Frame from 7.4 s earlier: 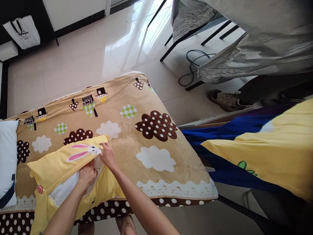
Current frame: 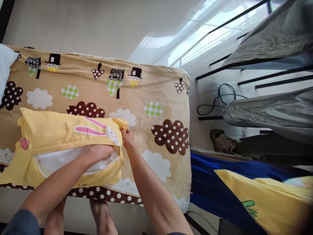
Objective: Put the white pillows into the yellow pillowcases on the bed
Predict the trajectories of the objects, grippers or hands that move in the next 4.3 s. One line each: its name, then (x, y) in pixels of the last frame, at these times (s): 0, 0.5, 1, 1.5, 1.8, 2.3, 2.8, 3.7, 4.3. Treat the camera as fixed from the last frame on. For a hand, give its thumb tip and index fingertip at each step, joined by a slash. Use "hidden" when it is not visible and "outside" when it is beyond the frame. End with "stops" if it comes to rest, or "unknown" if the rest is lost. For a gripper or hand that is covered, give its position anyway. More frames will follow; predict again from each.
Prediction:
yellow pillowcase with rabbit print: (66, 140) (68, 141) (75, 140) (84, 136) (90, 136) (92, 136) (87, 136) (83, 136) (86, 136)
white pillow: (66, 160) (68, 157) (72, 156) (77, 149) (84, 152) (83, 152) (77, 149) (73, 151) (76, 153)
left hand: (110, 153)/(115, 148) (86, 175)/(91, 160) (97, 167)/(100, 161) (101, 156)/(104, 154) (110, 164)/(112, 165) (112, 171)/(118, 173) (105, 167)/(109, 169) (113, 175)/(112, 176) (110, 162)/(115, 162)
right hand: (118, 127)/(118, 129) (129, 115)/(128, 121) (132, 147)/(129, 152) (127, 166)/(123, 168) (118, 163)/(116, 167) (135, 173)/(127, 175) (138, 179)/(131, 182) stops

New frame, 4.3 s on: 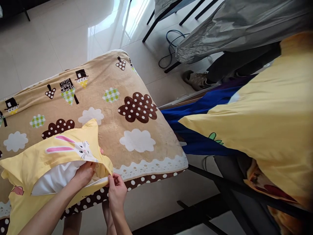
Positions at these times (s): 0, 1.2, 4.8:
yellow pillowcase with rabbit print: (55, 161) (59, 160) (59, 168)
white pillow: (58, 178) (59, 176) (61, 185)
left hand: (91, 167)/(97, 164) (93, 161)/(93, 161) (71, 188)/(77, 177)
right hand: (109, 173)/(108, 176) (108, 172)/(105, 175) (117, 178)/(118, 179)

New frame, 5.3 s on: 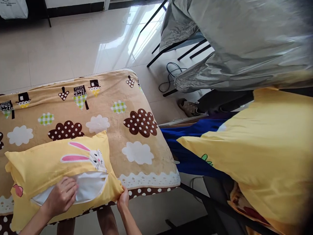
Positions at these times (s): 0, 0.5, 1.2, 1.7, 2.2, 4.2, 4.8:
yellow pillowcase with rabbit print: (61, 170) (64, 168) (72, 167) (80, 168) (83, 156) (85, 167) (86, 166)
white pillow: (76, 187) (71, 186) (75, 182) (83, 185) (84, 171) (73, 182) (81, 194)
left hand: (72, 190)/(78, 183) (61, 173)/(62, 159) (12, 191)/(10, 186) (17, 185)/(23, 187) (46, 179)/(45, 180) (54, 163)/(55, 159) (52, 155)/(54, 153)
right hand: (122, 180)/(117, 182) (119, 172)/(118, 174) (116, 151)/(110, 156) (119, 157)/(120, 163) (93, 173)/(86, 170) (92, 176)/(92, 176) (61, 171)/(59, 160)

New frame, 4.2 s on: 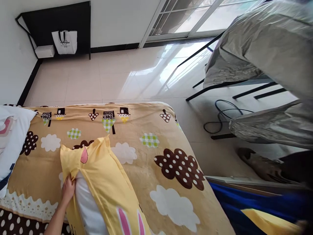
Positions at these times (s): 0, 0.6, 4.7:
white pillow: (90, 209) (97, 227) hidden
left hand: (74, 178)/(74, 174) (75, 170)/(76, 168) (60, 172)/(62, 166)
right hand: (113, 211)/(112, 211) (80, 191)/(80, 177) unknown

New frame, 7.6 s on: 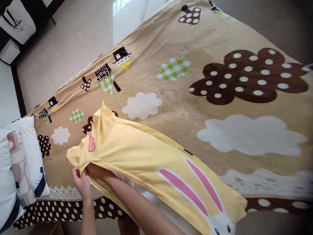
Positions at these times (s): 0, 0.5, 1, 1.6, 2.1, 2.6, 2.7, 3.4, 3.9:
yellow pillowcase with rabbit print: (142, 166) (141, 165) (135, 169) (128, 167) (134, 169) (144, 164) (144, 164) (148, 158) (153, 148)
white pillow: hidden hidden (139, 189) (129, 193) (140, 195) (155, 186) (155, 185) (166, 182) (163, 169)
left hand: (83, 168)/(81, 170) (86, 164)/(84, 167) (76, 150)/(76, 151) (67, 160)/(69, 162) (59, 167)/(61, 169) (87, 198)/(89, 201) (84, 196)/(86, 198) (97, 153)/(100, 143) (87, 136)/(88, 130)

